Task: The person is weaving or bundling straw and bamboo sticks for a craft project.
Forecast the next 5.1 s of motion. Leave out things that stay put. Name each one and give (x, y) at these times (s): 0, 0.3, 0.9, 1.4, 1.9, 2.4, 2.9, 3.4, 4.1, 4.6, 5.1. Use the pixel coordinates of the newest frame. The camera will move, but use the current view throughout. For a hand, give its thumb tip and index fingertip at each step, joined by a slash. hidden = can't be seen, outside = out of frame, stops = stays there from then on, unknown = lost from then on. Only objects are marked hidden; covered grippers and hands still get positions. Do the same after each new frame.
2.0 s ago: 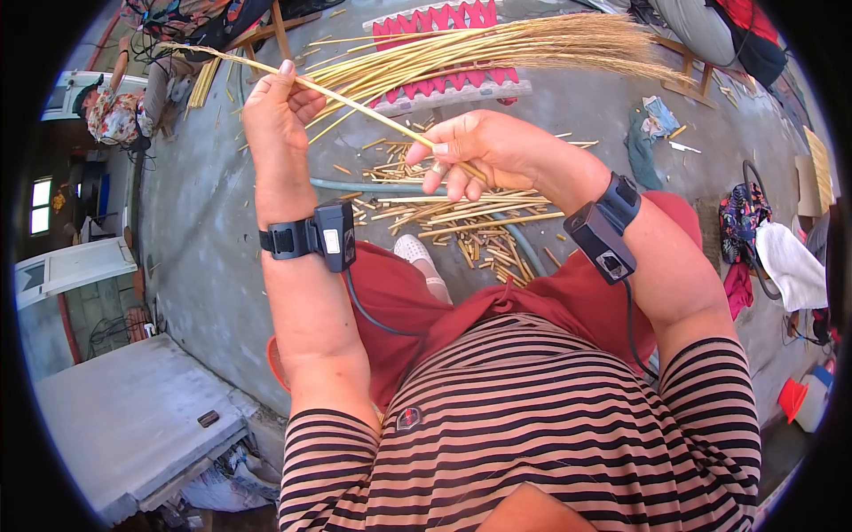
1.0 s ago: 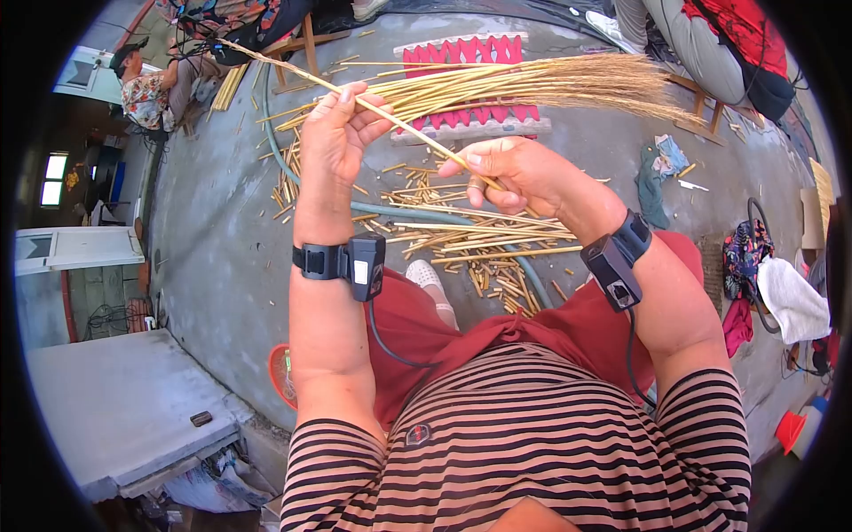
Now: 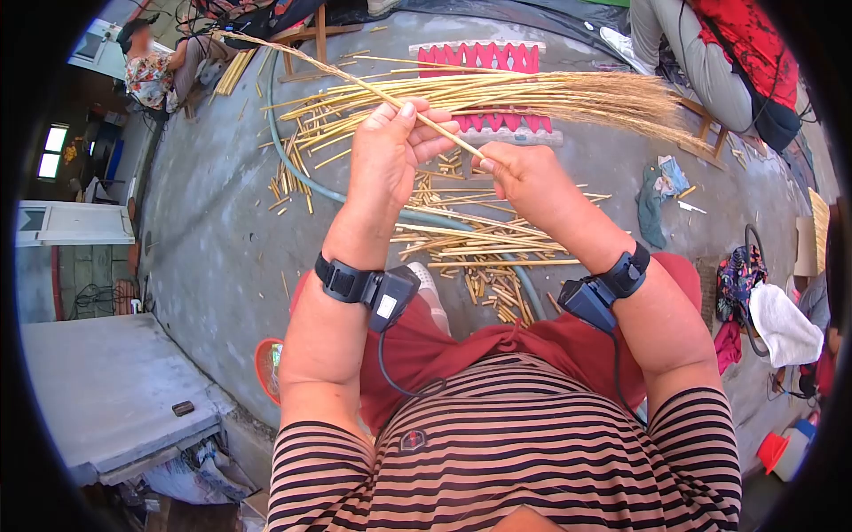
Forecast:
long straw stalk with feathery tip: (393, 101) (394, 98) (393, 113) (426, 104) (562, 98) (537, 87) (467, 56) (424, 144) (393, 133) (358, 109) (306, 119)
long straw stalk with feathery tip: hidden hidden hidden hidden hidden (433, 110) (402, 72) (416, 147) (393, 137) (354, 113) (303, 123)
left hand: (409, 104)/(427, 103) (410, 104)/(425, 100) (372, 91)/(387, 91) (381, 86)/(397, 84) (437, 121)/(433, 114) (431, 120)/(431, 116) (433, 104)/(433, 106) (399, 108)/(409, 108) (382, 115)/(390, 112) (387, 115)/(391, 112) (315, 114)/(324, 109)
right hand: (484, 164)/(484, 165) (482, 169)/(474, 176) (480, 174)/(463, 191) (493, 164)/(481, 174) (545, 137)/(529, 137) (531, 153)/(517, 159) (495, 163)/(480, 165) (469, 173)/(452, 205) (533, 132)/(495, 155) (477, 201)/(464, 199) (483, 233)/(467, 237)

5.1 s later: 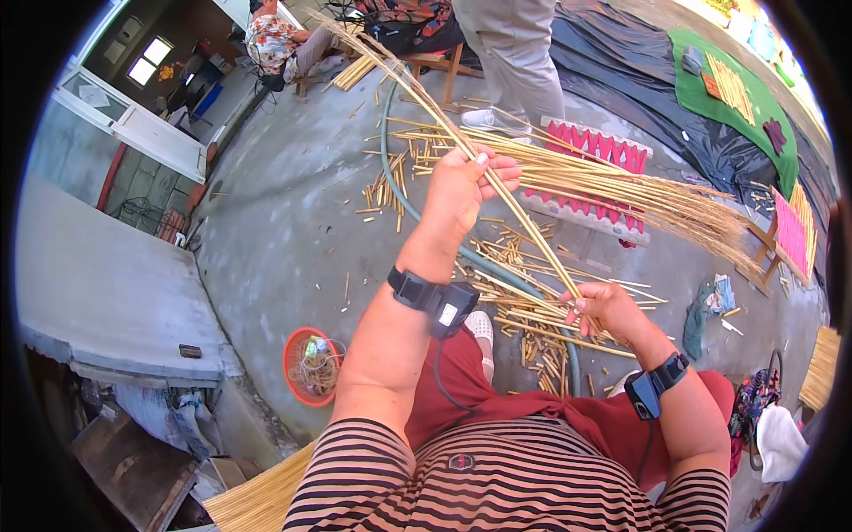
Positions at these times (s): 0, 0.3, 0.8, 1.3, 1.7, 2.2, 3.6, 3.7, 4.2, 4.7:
long straw stalk with feathery tip: (473, 154) (490, 153) (568, 170) (570, 176) (580, 187) (575, 177) (568, 158) (556, 157) (523, 128) (541, 191)
long straw stalk with feathery tip: (469, 156) (486, 155) (563, 170) (566, 177) (578, 188) (572, 177) (565, 158) (553, 158) (520, 129) (539, 192)
left hand: (484, 154)/(493, 152) (508, 156)/(513, 153) (594, 220)/(601, 209) (574, 178)/(583, 179) (585, 198)/(591, 196) (585, 194)/(591, 194) (588, 189)/(592, 192) (573, 177)/(578, 180) (538, 129)/(540, 135) (510, 125)/(509, 129)
right hand: (579, 302)/(564, 301) (583, 286)/(571, 291) (600, 268)/(581, 276) (600, 261)/(585, 276) (601, 255)/(584, 273) (602, 256)/(588, 271) (608, 260)/(587, 266) (598, 245)/(586, 246) (583, 224)/(575, 224) (588, 246)/(561, 246)

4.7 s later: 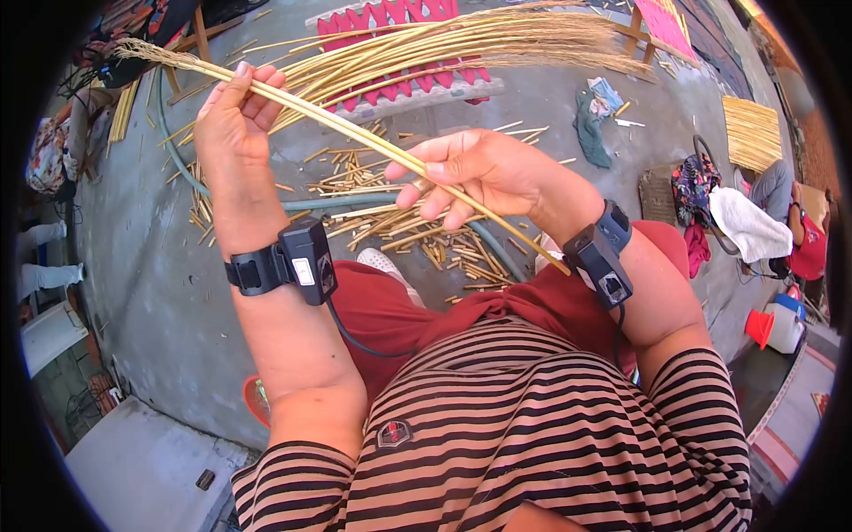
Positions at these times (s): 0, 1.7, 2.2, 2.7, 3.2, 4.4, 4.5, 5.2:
long straw stalk with feathery tip: (326, 120) hidden (494, 107) outside (412, 17) (359, 50) (336, 46) (304, 45)
long straw stalk with feathery tip: (324, 122) hidden (491, 109) outside (407, 22) (352, 52) (329, 50) (297, 50)

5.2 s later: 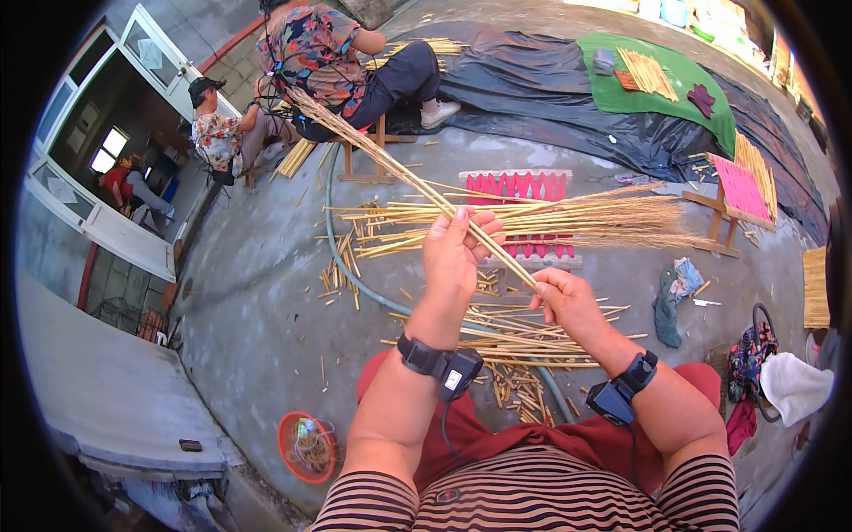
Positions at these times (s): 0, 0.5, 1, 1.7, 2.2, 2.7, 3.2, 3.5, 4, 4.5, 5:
long straw stalk with feathery tip: (449, 209) (461, 212) (416, 210) (470, 236) (482, 232) (436, 210) (456, 210) (447, 220) (475, 225) (412, 211) (439, 214)
long straw stalk with feathery tip: (445, 210) (458, 214) (413, 212) (471, 238) (482, 235) (432, 213) (452, 213) (442, 225) (472, 227) (431, 217) (462, 225)
left hand: (463, 211)/(476, 212) (476, 217)/(491, 225) (427, 204)/(442, 209) (435, 208)/(440, 207) (490, 225)/(497, 226) (461, 216)/(475, 218) (478, 221)/(491, 227) (472, 217)/(484, 221) (501, 227)/(509, 230) (437, 208)/(444, 208) (464, 214)/(469, 213)
right hand: (539, 282)/(527, 283) (538, 281)/(526, 279) (537, 291)/(538, 297) (590, 238)/(567, 258) (570, 242)/(545, 262) (543, 274)/(537, 281) (549, 282)/(551, 285) (548, 285)/(548, 282) (542, 297)/(531, 307) (545, 305)/(542, 307) (539, 326)/(544, 324)

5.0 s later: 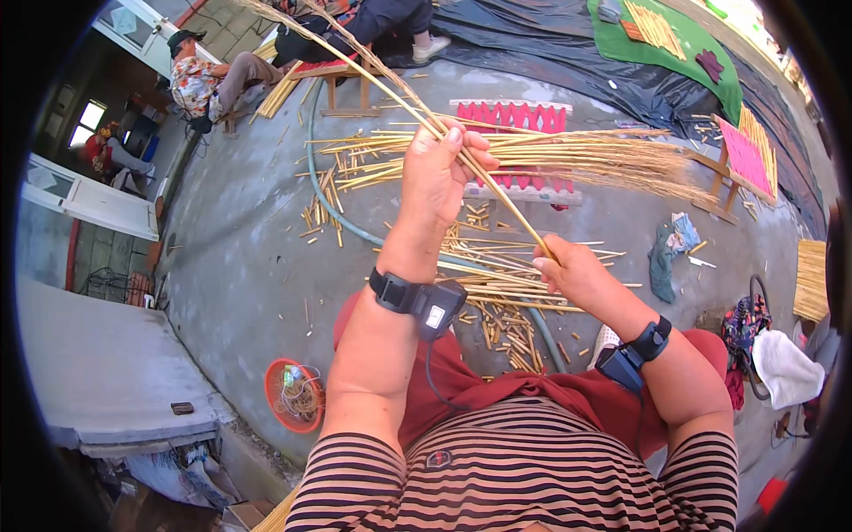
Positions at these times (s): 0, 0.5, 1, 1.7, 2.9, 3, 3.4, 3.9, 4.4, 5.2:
long straw stalk with feathery tip: (429, 128) (560, 189) (593, 229) hidden (366, 322) (370, 316) (337, 268) stops
long straw stalk with feathery tip: (455, 141) (524, 196) (571, 223) hidden (369, 327) (372, 323) (339, 272) stops
left hand: (458, 129)/(463, 129) (545, 199)/(545, 190) (567, 232)/(565, 229) (388, 186)/(391, 175) (389, 356)/(393, 355) (389, 352)/(393, 351) (356, 261)/(357, 256) (488, 130)/(486, 119) (495, 154)/(497, 144) (510, 158)/(511, 148)
right hand: (539, 262)/(544, 260) (540, 255)/(543, 235) (611, 199)/(572, 197) (651, 142)/(609, 129) (501, 222)/(494, 225) (500, 226)/(492, 229) (520, 282)/(516, 275) (566, 295)/(557, 282) (562, 304)/(550, 292) (546, 315)/(540, 306)

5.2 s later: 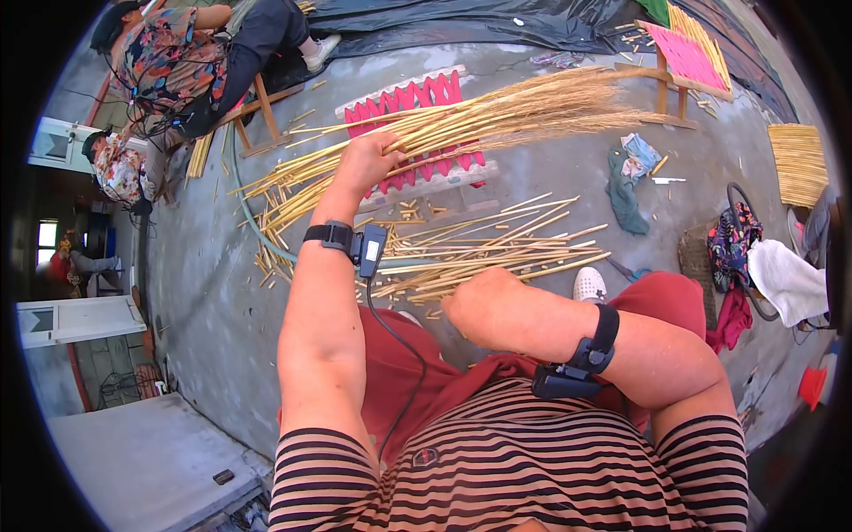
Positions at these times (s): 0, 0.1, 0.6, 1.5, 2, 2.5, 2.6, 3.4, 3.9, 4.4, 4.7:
small bunch of tasseled straw stalks: (419, 140) (426, 146) (419, 132) (310, 214) (293, 206) (300, 174) (316, 167) (345, 153) (362, 150) (281, 181) (299, 175)
left hand: (399, 155)/(398, 144) (397, 168)/(396, 159) (399, 144)/(401, 137) (202, 178)/(205, 173) (202, 180)/(207, 173) (280, 165)/(278, 155) (303, 164)/(301, 152) (330, 154)/(336, 133) (355, 159)/(365, 140) (219, 160)/(231, 142) (228, 172)/(238, 158)
right hand: (474, 325)/(468, 314) (477, 327)/(471, 318) (486, 333)/(476, 326) (471, 205)/(456, 248) (474, 192)/(436, 239) (428, 303)/(418, 297) (430, 297)/(419, 292) (437, 292)/(430, 295) (442, 294)/(439, 294) (457, 326)/(461, 324) (459, 330)/(465, 326)

